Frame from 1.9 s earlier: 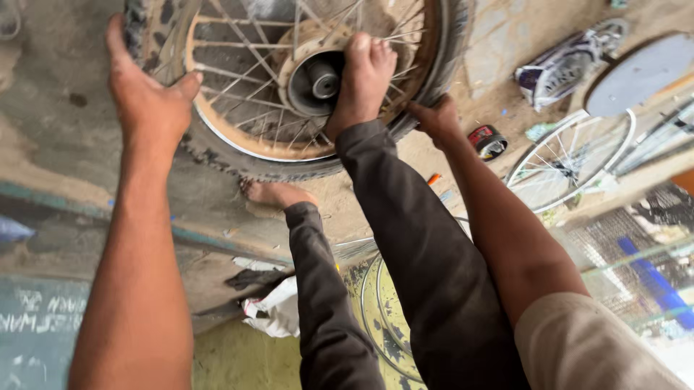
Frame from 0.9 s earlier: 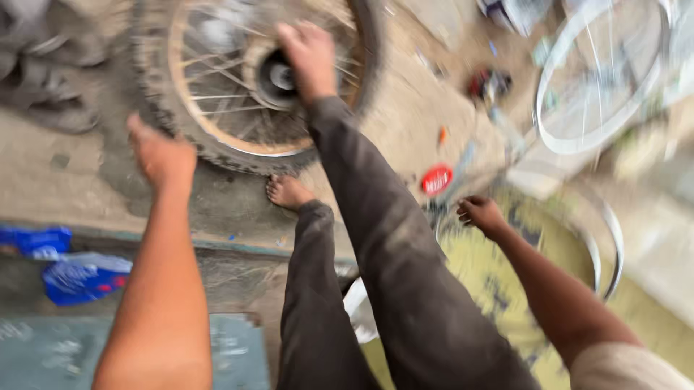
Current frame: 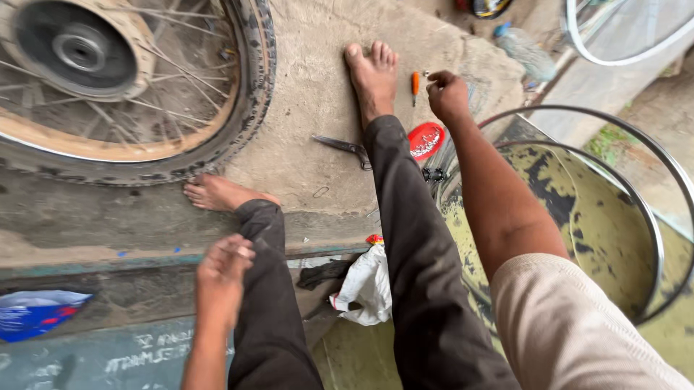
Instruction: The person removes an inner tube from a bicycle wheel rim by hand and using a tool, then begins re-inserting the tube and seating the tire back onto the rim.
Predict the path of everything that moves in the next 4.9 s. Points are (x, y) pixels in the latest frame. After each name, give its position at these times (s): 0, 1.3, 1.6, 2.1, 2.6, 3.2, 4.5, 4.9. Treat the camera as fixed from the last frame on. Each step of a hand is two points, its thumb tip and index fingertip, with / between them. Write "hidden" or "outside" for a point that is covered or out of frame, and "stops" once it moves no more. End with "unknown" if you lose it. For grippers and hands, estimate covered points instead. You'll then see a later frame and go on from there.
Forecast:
left hand: (244, 254)/(241, 245) (354, 215)/(357, 211) (352, 209)/(357, 205) (344, 213)/(350, 208) (348, 214)/(350, 209) (344, 215)/(348, 211) (346, 211)/(351, 207) (348, 209)/(354, 205)
right hand: (428, 85)/(427, 81) (250, 73)/(260, 62) (247, 53)/(253, 50) (251, 68)/(260, 56) (253, 55)/(262, 55) (249, 51)/(256, 47) (264, 57)/(264, 48) (261, 55)/(265, 43)

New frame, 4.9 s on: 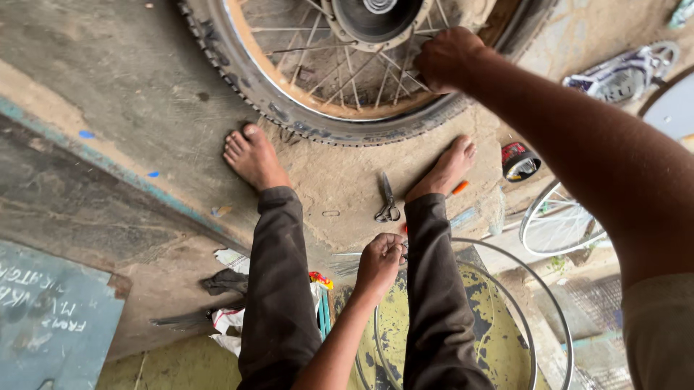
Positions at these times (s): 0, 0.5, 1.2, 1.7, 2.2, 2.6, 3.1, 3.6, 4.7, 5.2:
spoked motorcycle wheel with tire: (377, 3) (377, 3) (377, 3) (377, 3) (377, 3) (377, 3) (382, 17) (384, 5) (332, 19) (344, 24)
left hand: (400, 244)/(405, 244) (401, 243)/(405, 243) (399, 245)/(404, 242) (404, 245)/(409, 242) (402, 246)/(407, 244) (400, 246)/(405, 244) (398, 244)/(404, 242) (399, 243)/(404, 243) (403, 240)/(410, 240) (307, 112)/(300, 100)
right hand: (434, 77)/(443, 73) (454, 123)/(435, 72) (441, 83)/(433, 73) (440, 84)/(433, 78) (444, 83)/(436, 75) (444, 78)/(435, 71) (438, 84)/(441, 77) (426, 104)/(412, 93) (290, 117)/(279, 102) (351, 139)/(341, 113)

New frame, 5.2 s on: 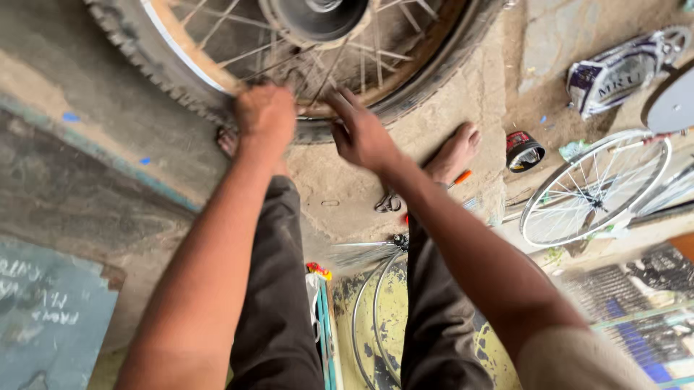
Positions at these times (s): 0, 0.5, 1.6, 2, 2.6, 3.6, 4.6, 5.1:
spoked motorcycle wheel with tire: (320, 4) outside outside outside outside outside stops
left hand: (293, 100)/(286, 88) (271, 91)/(268, 70) (258, 92)/(243, 63) (265, 106)/(257, 76) (279, 92)/(276, 71) (244, 165)/(242, 157) (252, 77)/(243, 77) (183, 251)/(172, 249)
right hand: (338, 126)/(326, 100) (368, 272)/(365, 263) (437, 225)/(437, 218) (435, 221)/(439, 217) (429, 226)/(428, 219) (565, 116)/(563, 115) (451, 96)/(449, 94) (497, 191)/(495, 191)

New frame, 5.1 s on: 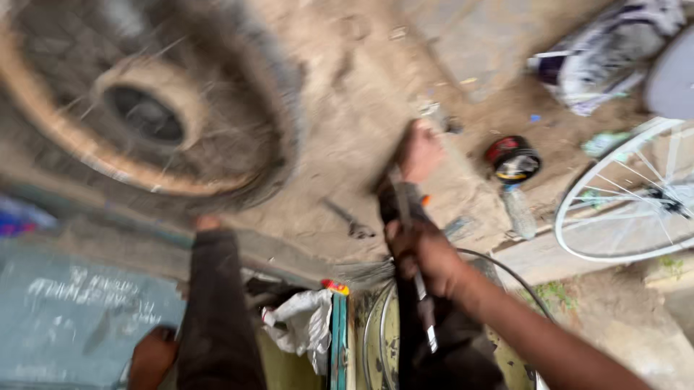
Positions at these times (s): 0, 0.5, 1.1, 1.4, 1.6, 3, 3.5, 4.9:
spoked motorcycle wheel with tire: (143, 110) (143, 110) (171, 142) (165, 143) (161, 154) (171, 152) (170, 153) hidden
metal tire lever: (414, 260) (278, 274) (187, 208) (184, 216) (174, 214) (272, 228) (271, 243) (270, 239)
left hand: (177, 313)/(177, 309) (129, 202)/(108, 191) (138, 154)/(83, 141) (119, 151)/(91, 141) (120, 163)/(63, 144) (95, 157)/(101, 150) (85, 142)/(94, 134) unknown
right hand: (404, 245)/(401, 246) (291, 313)/(296, 294) (198, 230)/(201, 205) (195, 229)/(195, 213) (183, 221)/(181, 210) (286, 249)/(281, 234) (281, 264)/(285, 256) (286, 257)/(270, 237)

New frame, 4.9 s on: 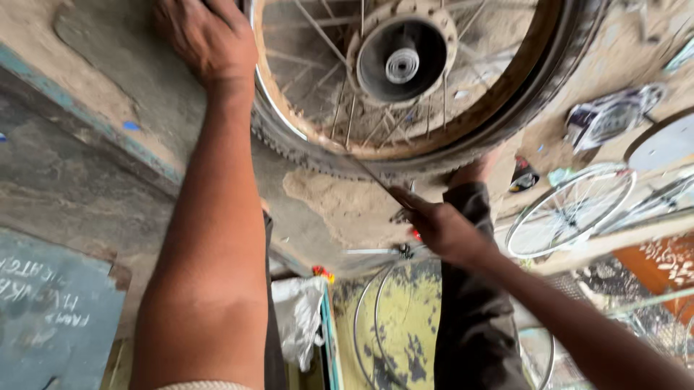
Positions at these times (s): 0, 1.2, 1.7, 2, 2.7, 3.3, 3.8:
spoked motorcycle wheel with tire: hidden (401, 68) (397, 78) (395, 84) (397, 64) (396, 86) (404, 82)
metal tire lever: (390, 191) (293, 217) (315, 182) (396, 180) (297, 213) (301, 178) (358, 195)
right hand: (413, 216)/(394, 188) (280, 243)/(285, 241) (336, 224)/(335, 197) (404, 187)/(379, 182) (287, 242)/(287, 239) (319, 217)/(319, 201) (373, 220)/(362, 209)

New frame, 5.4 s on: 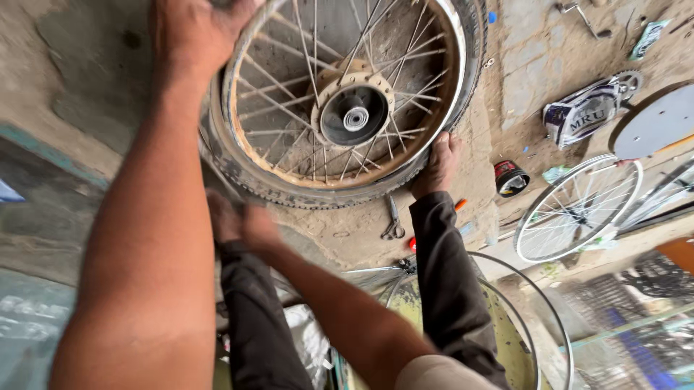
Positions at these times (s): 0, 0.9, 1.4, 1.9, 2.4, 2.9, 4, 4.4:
metal tire lever: (226, 184) (541, 117) (514, 40) (350, 187) (296, 216) (262, 233) (273, 144) (277, 164)
left hand: (261, 7)/outside (251, 24)/outside (257, 45)/(211, 14) (239, 74)/(194, 40) (221, 86)/(207, 79) (227, 88)/(203, 73) (226, 123)/(186, 119) (226, 123)/(185, 119)
right hand: (240, 212)/(241, 205) (575, 147)/(561, 130) (539, 76)/(519, 52) (389, 203)/(368, 185) (321, 243)/(311, 225) (257, 268)/(258, 264) (316, 208)/(281, 195) (299, 213)/(290, 205)

